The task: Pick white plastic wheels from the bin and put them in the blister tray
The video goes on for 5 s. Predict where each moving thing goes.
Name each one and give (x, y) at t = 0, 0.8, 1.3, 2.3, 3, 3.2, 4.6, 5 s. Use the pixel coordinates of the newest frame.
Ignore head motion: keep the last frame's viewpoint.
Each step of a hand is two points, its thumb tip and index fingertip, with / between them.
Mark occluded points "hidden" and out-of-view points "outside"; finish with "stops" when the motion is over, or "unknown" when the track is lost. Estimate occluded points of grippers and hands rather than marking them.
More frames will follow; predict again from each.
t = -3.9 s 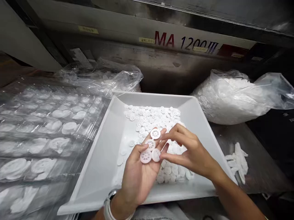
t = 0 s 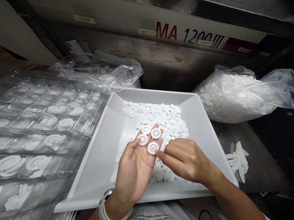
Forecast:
right hand: (166, 153)/(168, 164) (166, 154)/(169, 166) (165, 154)/(167, 165) (164, 155)/(163, 162) (163, 155)/(163, 162) (163, 154)/(163, 161) (172, 136)/(168, 126) (170, 139)/(164, 128)

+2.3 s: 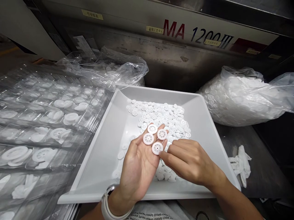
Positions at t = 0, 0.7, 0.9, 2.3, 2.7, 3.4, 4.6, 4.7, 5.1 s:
single white plastic wheel: hidden hidden hidden (178, 133) (180, 134) (179, 137) (177, 141) (177, 141) (193, 122)
right hand: (168, 153)/(166, 161) (166, 153)/(166, 161) (166, 153)/(166, 160) (177, 136)/(172, 125) (175, 138)/(169, 127) (173, 143)/(167, 128) (171, 148)/(168, 128) (171, 149)/(168, 128) (187, 122)/(181, 115)

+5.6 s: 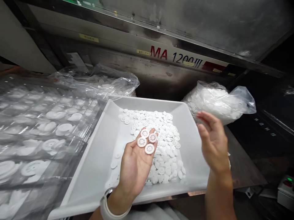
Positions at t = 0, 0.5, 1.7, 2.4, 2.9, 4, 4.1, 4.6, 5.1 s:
first handful of white plastic wheels: (147, 141) (147, 141) (149, 142) (150, 142) (151, 143) (155, 145) stops
left hand: (141, 139)/(145, 128) (140, 139)/(146, 127) (141, 138)/(149, 129) (141, 139)/(150, 129) (144, 140)/(151, 130) (147, 139)/(156, 130) stops
right hand: (199, 125)/(200, 112) (163, 148)/(170, 130) (152, 157)/(154, 145) (155, 156)/(158, 144) (161, 151)/(160, 139) (161, 153)/(162, 141) stops

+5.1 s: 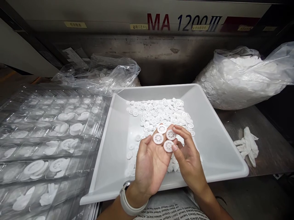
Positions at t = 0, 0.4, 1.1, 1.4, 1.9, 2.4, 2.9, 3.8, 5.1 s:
first handful of white plastic wheels: (165, 137) (165, 137) (163, 135) (164, 136) (173, 144) (171, 142) (163, 145) hidden (83, 111)
left hand: (154, 134)/(164, 121) (156, 134)/(165, 122) (151, 133)/(160, 122) (152, 133)/(161, 122) (170, 150)/(171, 129) (145, 137)/(141, 124) (158, 136)/(165, 130) unknown
right hand: (173, 146)/(173, 131) (174, 146)/(173, 132) (192, 134)/(181, 120) (190, 132)/(179, 120) (185, 128)/(166, 116) (194, 130)/(172, 113) (162, 142)/(155, 125) (152, 174)/(145, 158) (149, 171)/(145, 162)

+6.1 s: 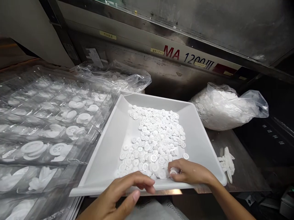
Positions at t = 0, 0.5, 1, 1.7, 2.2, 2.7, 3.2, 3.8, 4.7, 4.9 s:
second handful of white plastic wheels: (174, 173) (156, 158) (150, 154) (150, 154) (149, 154) (149, 155) (148, 154) (148, 154) (149, 156) (148, 157)
single white plastic wheel: hidden hidden hidden (159, 146) (158, 143) (156, 142) (156, 142) (157, 143) (168, 149) (168, 147)
right hand: (171, 177)/(172, 176) (157, 161)/(152, 153) (157, 154)/(151, 143) (159, 150)/(156, 141) (162, 146)/(162, 147) (162, 146)/(157, 146) (161, 148)/(158, 148) (159, 149)/(156, 143) (164, 158)/(164, 142) (164, 159)/(165, 140)

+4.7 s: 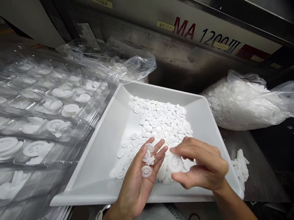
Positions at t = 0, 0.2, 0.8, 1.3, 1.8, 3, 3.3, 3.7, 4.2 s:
second handful of white plastic wheels: (148, 160) (148, 160) (155, 159) (153, 166) (152, 171) (152, 162) (151, 163) (151, 163) (150, 159)
single white plastic wheel: (175, 163) (175, 160) (166, 162) (166, 164) (165, 163) (159, 144) (158, 144) (157, 143) (155, 142)
left hand: (149, 146)/(151, 139) (149, 147)/(151, 142) (162, 154)/(161, 160) (161, 153)/(156, 166) (158, 156)/(157, 164) (152, 148)/(157, 137) (152, 149)/(158, 142) (151, 150)/(156, 139) (148, 148)/(154, 137)
right hand: (168, 174)/(170, 152) (168, 175)/(172, 150) (163, 172)/(166, 158) (165, 176)/(163, 161) (164, 178)/(162, 161) (166, 150)/(159, 149) (166, 151)/(160, 149) (159, 168)/(157, 165) (171, 153)/(165, 157)

